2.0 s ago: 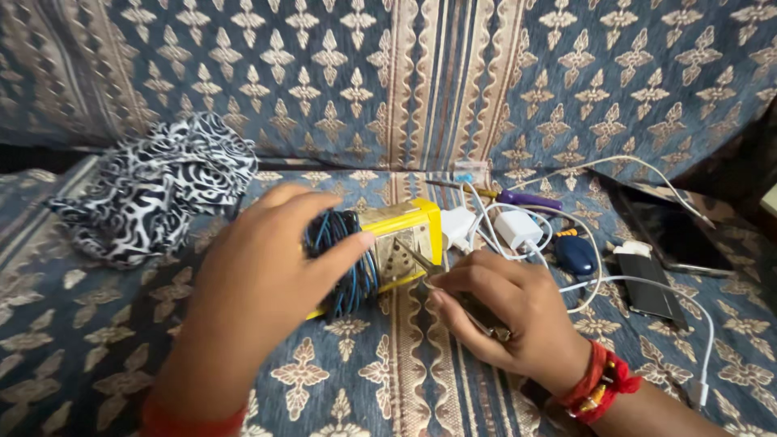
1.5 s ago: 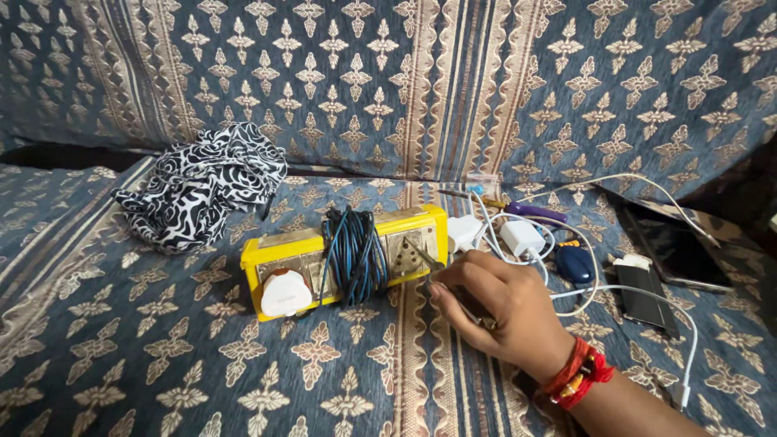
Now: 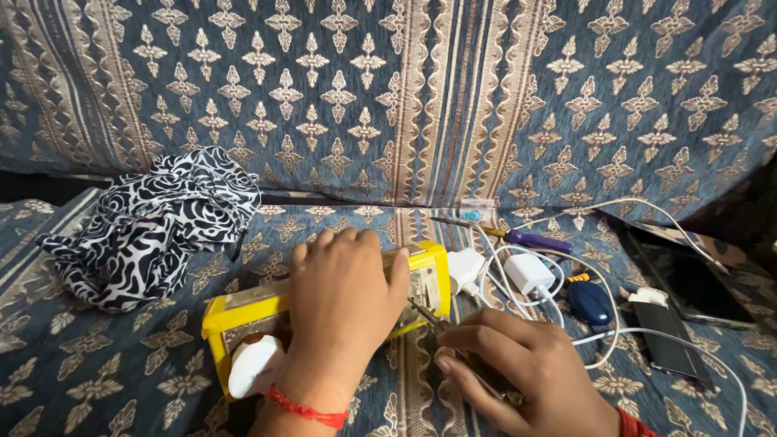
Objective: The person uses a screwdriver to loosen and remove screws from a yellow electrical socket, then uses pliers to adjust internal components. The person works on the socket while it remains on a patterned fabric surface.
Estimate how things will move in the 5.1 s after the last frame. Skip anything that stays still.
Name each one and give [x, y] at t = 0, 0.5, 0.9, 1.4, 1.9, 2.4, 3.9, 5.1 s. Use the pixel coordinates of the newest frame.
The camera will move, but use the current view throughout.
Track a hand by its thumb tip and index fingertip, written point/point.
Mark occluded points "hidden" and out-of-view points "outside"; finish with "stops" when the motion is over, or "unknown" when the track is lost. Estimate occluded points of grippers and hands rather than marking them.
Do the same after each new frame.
yellow extension socket box with wound cord: [330, 316] [329, 304] [325, 296] stops
screwdriver with translucent olive handle: [464, 348] [465, 337] [463, 327] [465, 327] [466, 326] [467, 326] [468, 322] [472, 313]
left hand: [401, 252]/[372, 259] [404, 241]/[372, 246] [401, 232]/[368, 237] [404, 231]/[371, 237] [404, 231]/[371, 237] [405, 232]/[372, 237] [404, 230]/[371, 236] [389, 225]/[373, 239]
right hand: [452, 367]/[449, 346] [455, 355]/[453, 331] [450, 347]/[450, 321] [452, 346]/[452, 321] [452, 348]/[452, 324] [452, 348]/[452, 322] [454, 341]/[457, 319] [457, 328]/[460, 303]

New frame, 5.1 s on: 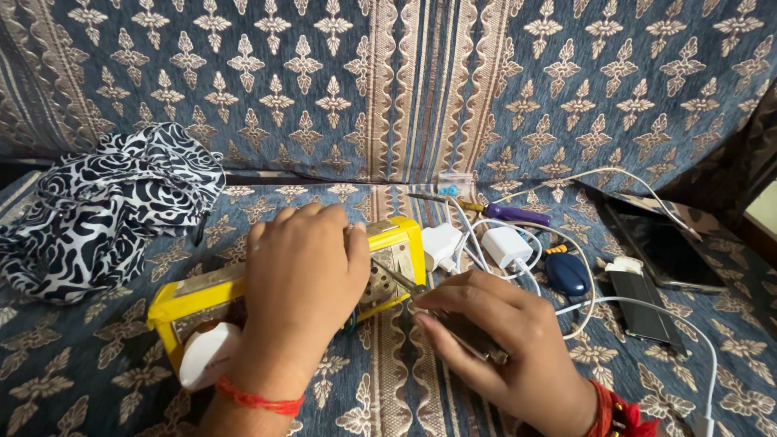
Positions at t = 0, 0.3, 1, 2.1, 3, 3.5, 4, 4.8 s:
screwdriver with translucent olive handle: [439, 311] [433, 315] [435, 317] [497, 307] [524, 253] [497, 260] [491, 258] [468, 361]
left hand: [356, 223]/[340, 239] [351, 226]/[338, 240] [355, 226]/[341, 238] [375, 226]/[347, 235] [370, 228]/[355, 231] [381, 234]/[353, 240] [384, 238]/[357, 243] [390, 247]/[354, 245]
right hand: [425, 327]/[427, 302] [424, 341]/[415, 312] [436, 347]/[414, 334] [491, 309]/[508, 303] [541, 221]/[545, 249] [522, 236]/[519, 254] [514, 234]/[506, 256] [451, 360]/[475, 361]

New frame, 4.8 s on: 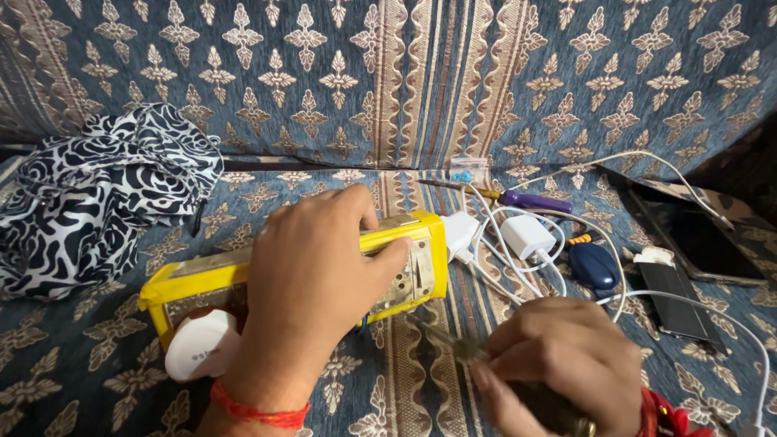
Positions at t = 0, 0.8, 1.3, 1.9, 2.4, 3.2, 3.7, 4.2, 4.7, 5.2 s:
screwdriver with translucent olive handle: [500, 374] [507, 298] [513, 289] [510, 285] [510, 286] [494, 269] [493, 271] [493, 269] [510, 277] [467, 332]
left hand: [405, 240]/[364, 238] [406, 234]/[366, 230] [407, 237]/[364, 233] [407, 237]/[364, 233] [406, 239]/[363, 231] [398, 233]/[358, 229] [397, 234]/[359, 227] [396, 235]/[359, 228] [380, 227]/[354, 227] [358, 220]/[322, 226]
right hand: [480, 372]/[509, 374] [495, 296]/[514, 295] [505, 282]/[521, 286] [504, 272]/[523, 282] [497, 276]/[516, 282] [473, 275]/[484, 256] [471, 278]/[482, 259] [474, 276]/[479, 259] [498, 287]/[498, 271] [466, 352]/[453, 331]

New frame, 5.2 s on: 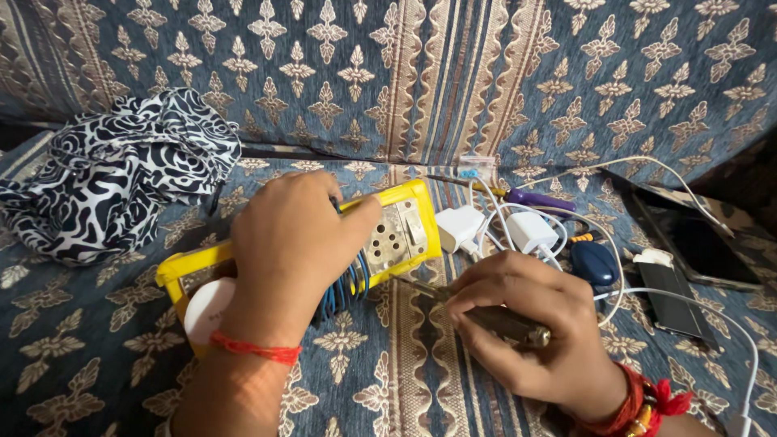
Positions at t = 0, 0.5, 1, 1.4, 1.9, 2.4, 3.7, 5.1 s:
screwdriver with translucent olive handle: [469, 307] [477, 301] [472, 293] [470, 294] [469, 280] [461, 273] [453, 281] [452, 271]
left hand: [370, 204]/[335, 210] [353, 207]/[338, 211] [361, 207]/[335, 210] [360, 206]/[335, 210] [361, 208]/[335, 213] [353, 203]/[334, 207] [343, 196]/[323, 203] [352, 201]/[328, 207]
right hand: [466, 326]/[455, 305] [462, 306]/[470, 286] [457, 297]/[464, 277] [449, 310]/[452, 283] [492, 277]/[456, 262] [461, 291]/[469, 226] [461, 310]/[443, 291] [465, 301]/[446, 267]

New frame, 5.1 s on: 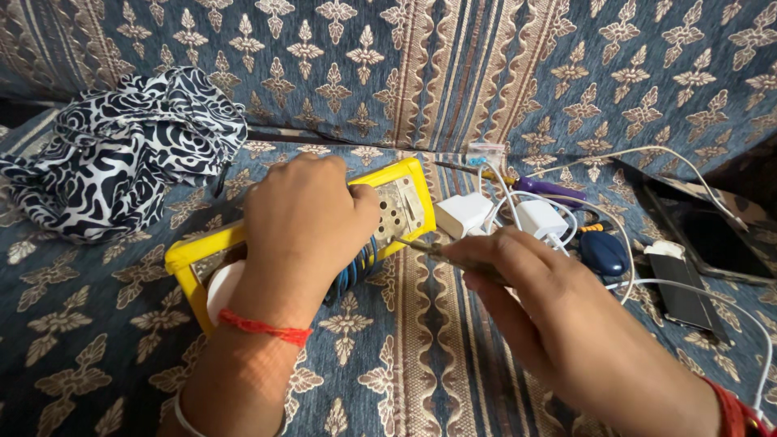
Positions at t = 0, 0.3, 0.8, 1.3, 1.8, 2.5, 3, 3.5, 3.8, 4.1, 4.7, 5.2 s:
right hand: [476, 290]/[456, 255] [468, 317]/[442, 270] [473, 290]/[472, 234] [492, 293]/[478, 264] [504, 295]/[477, 285] [481, 283]/[480, 252] [463, 305]/[467, 243] [467, 283]/[467, 240] [475, 294]/[448, 263] [476, 291]/[447, 248] [484, 273]/[480, 245] [492, 259]/[484, 236]

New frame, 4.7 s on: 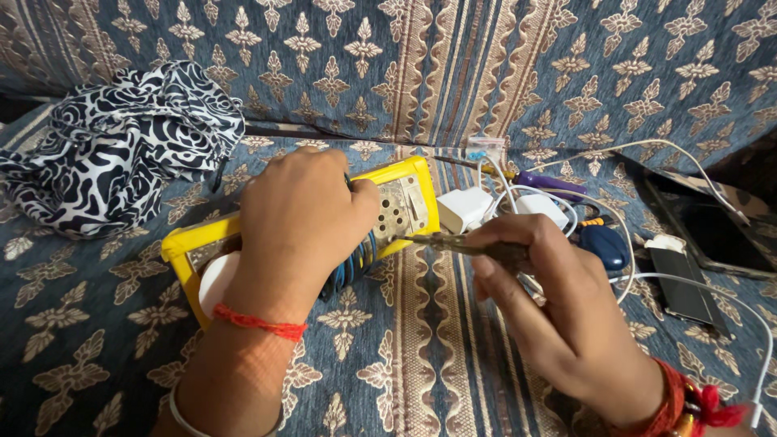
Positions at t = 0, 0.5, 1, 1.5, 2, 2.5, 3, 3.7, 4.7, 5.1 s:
left hand: [359, 184]/[337, 188] [359, 181]/[336, 187] [359, 182]/[336, 186] [359, 183]/[336, 187] [360, 185]/[335, 190] [360, 183]/[336, 187] [361, 184]/[337, 188] [381, 211]/[335, 192] [384, 226]/[336, 187] [385, 226]/[334, 191]
right hand: [482, 267]/[478, 239] [491, 253]/[482, 230] [481, 270]/[471, 248] [503, 257]/[484, 232] [476, 273]/[487, 235] [507, 263]/[480, 241] [507, 267]/[472, 251] [503, 268]/[480, 243] [503, 287]/[491, 240] [506, 281]/[485, 259]

